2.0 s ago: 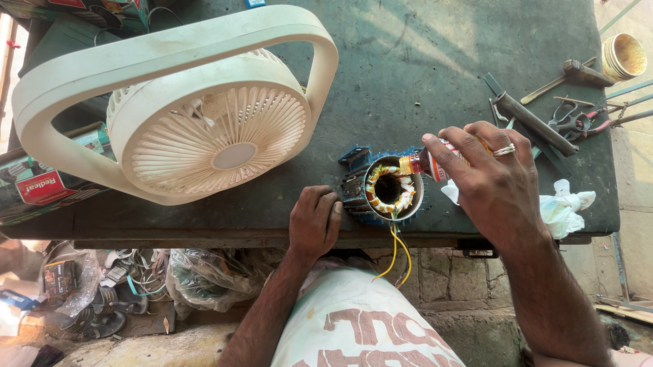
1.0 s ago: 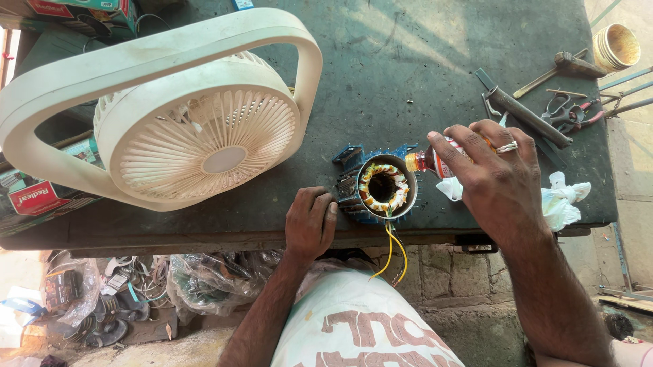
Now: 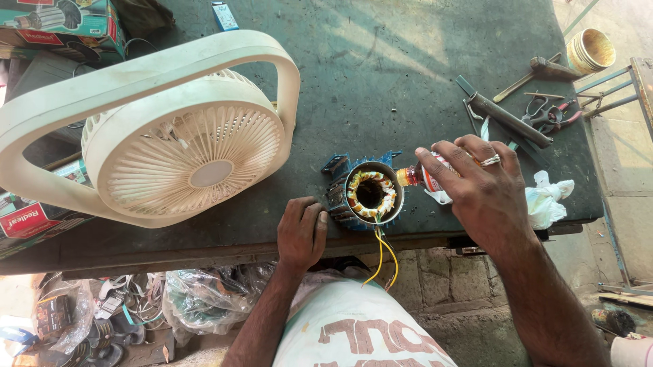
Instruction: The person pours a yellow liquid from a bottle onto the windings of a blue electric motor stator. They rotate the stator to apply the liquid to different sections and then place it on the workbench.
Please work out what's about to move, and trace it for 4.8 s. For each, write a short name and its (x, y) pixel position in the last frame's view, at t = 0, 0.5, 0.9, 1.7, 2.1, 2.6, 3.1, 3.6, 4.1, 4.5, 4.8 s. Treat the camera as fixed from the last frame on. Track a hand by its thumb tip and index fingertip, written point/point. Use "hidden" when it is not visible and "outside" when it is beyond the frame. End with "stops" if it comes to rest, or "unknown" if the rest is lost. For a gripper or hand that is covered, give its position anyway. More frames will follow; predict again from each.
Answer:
small varnish bottle with red and white label: (431, 174) (434, 182) (435, 184) (434, 189) (435, 190) (436, 186) (435, 189) (432, 192) (435, 199) (472, 154) (449, 135)
left hand: (322, 212)/(321, 207) (323, 213)/(322, 207) (321, 212)/(321, 208) (321, 211)/(320, 207) (320, 211)/(317, 204) (319, 209)/(318, 202) (317, 210)/(316, 204) (313, 205)/(312, 198) (309, 209)/(309, 204) (309, 210)/(310, 205) (315, 214)/(315, 211)
right hand: (446, 176)/(421, 153) (456, 182)/(426, 161) (456, 184)/(427, 162) (450, 191)/(424, 167) (451, 194)/(424, 168) (447, 192)/(423, 164) (442, 194)/(419, 168) (443, 197)/(418, 166) (406, 214)/(425, 169) (436, 165)/(465, 138) (426, 153)/(446, 120)

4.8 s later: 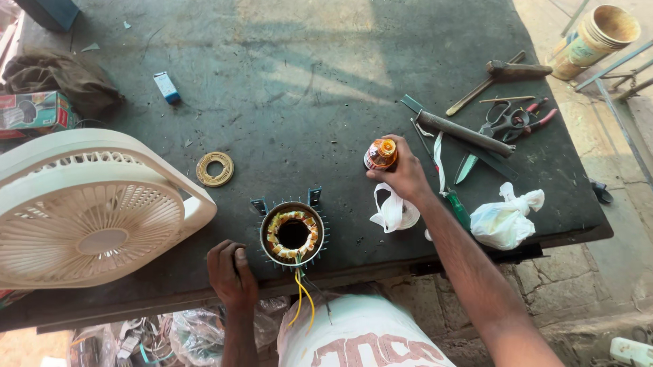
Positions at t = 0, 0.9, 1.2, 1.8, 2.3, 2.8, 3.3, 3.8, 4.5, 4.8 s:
small varnish bottle with red and white label: (381, 155) (380, 150) (383, 154) (385, 172) (385, 173) (387, 173) (391, 176) stops
white bottle cap: (428, 234) (445, 153) (400, 139) (388, 158) (386, 156) (390, 162) (396, 166) (396, 166) (395, 170) (399, 172)
left hand: (238, 251)/(240, 247) (390, 182)/(356, 164) (399, 166)/(366, 139) (396, 180)/(373, 152) (397, 181)/(371, 154) (395, 185)/(371, 158) (398, 187)/(377, 159) (395, 189)/(377, 159) (394, 189)/(375, 165) (397, 191)/(376, 166)
right hand: (368, 175)/(385, 138) (441, 167)/(445, 141) (395, 147)/(401, 131) (384, 169)/(378, 146) (383, 165)/(378, 146) (399, 171)/(383, 153) (389, 179)/(387, 154) (389, 179)/(388, 157) (380, 185)/(389, 159) (393, 184)/(387, 151)

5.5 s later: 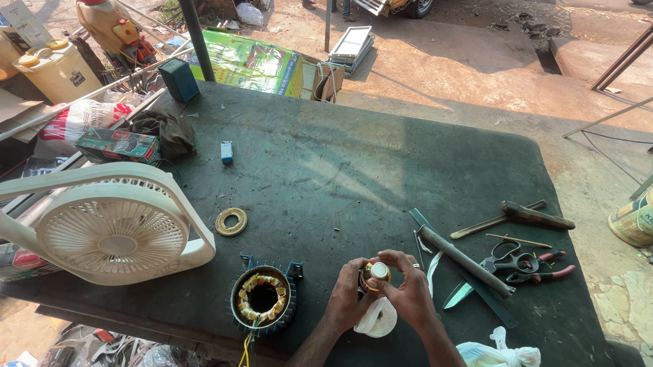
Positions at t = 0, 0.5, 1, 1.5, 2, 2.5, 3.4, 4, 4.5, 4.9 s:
small varnish bottle with red and white label: (373, 277) (373, 275) (372, 277) (389, 282) (541, 314) (539, 304) stops
white bottle cap: (380, 270) (379, 268) (378, 269) (397, 279) (562, 310) (562, 299) stops
roll of white cloth tape: (377, 317) (377, 317) (377, 317) (377, 317) (381, 310) (376, 304) (491, 315) stops
knotted white plastic bag: (495, 355) (495, 355) (495, 355) (495, 355) (495, 355) (495, 355) outside (550, 351) stops
left hand: (383, 292)/(367, 260) (380, 291)/(367, 258) (381, 293)/(365, 260) (372, 302)/(373, 261) (370, 293)/(370, 265) (343, 275)/(345, 263) (343, 273)/(348, 268) (353, 274)/(357, 272) (374, 327)/(373, 315) (226, 339)/(220, 308)
right hand: (369, 282)/(379, 252) (368, 277)/(382, 257) (369, 278)/(378, 256) (387, 285)/(400, 272) (539, 311)/(571, 309) (358, 337)/(364, 295) (460, 361)/(464, 349) (441, 344)/(435, 323) (417, 336)/(421, 324) (314, 347)/(319, 296)

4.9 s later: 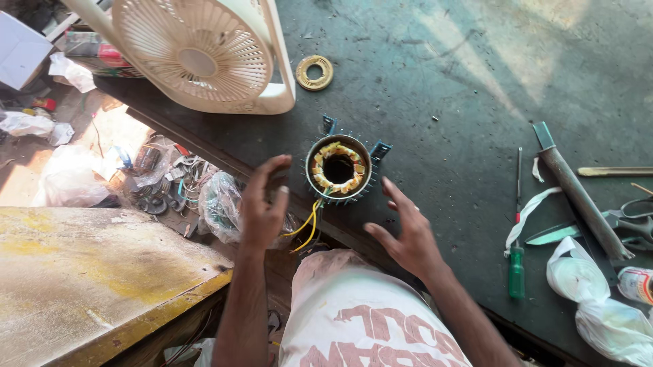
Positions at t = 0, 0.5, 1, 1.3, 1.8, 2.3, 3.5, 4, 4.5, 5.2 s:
blue motor stator: (340, 168) (356, 167) (491, 212) (490, 215) (487, 209) (487, 209) (487, 209) (516, 213) (516, 206) (506, 196)
left hand: (285, 187)/(285, 157) (333, 203)/(326, 142) (486, 206)/(464, 192) (460, 202)/(457, 194) (303, 189)/(306, 184) (292, 196)/(298, 191) (474, 220)/(459, 173) (512, 231)/(494, 180) (512, 232)/(510, 178) (502, 224)/(498, 169)
right hand: (367, 228)/(389, 183) (364, 201)/(390, 158) (537, 208)/(499, 212) (531, 209)/(501, 209) (545, 282)/(554, 273) (449, 296)/(469, 287) outside (540, 307)/(558, 269) (487, 263)/(541, 222) (486, 248)/(535, 208)

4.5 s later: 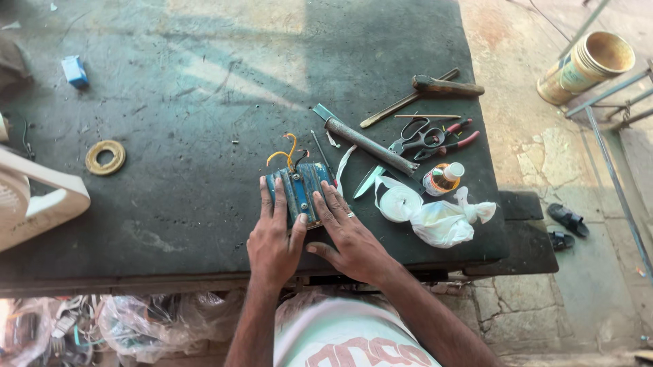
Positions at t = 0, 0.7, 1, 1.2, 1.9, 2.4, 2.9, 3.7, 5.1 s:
blue motor stator: (298, 194) (293, 190) (298, 193) (294, 193) (296, 198) (298, 199) (298, 198) (296, 192) (282, 184)
left hand: (303, 214)/(276, 179) (301, 212)/(271, 176) (302, 211)/(271, 178) (302, 211)/(270, 180) (304, 213)/(270, 184) (305, 216)/(272, 187) (306, 214)/(272, 185) (305, 211)/(271, 184) (278, 195)/(259, 163)
right hand: (307, 249)/(317, 194) (305, 237)/(311, 186) (307, 237)/(313, 186) (308, 238)/(311, 184) (310, 244)/(310, 188) (313, 248)/(312, 191) (317, 245)/(311, 190) (319, 233)/(309, 188) (304, 186)/(296, 163)

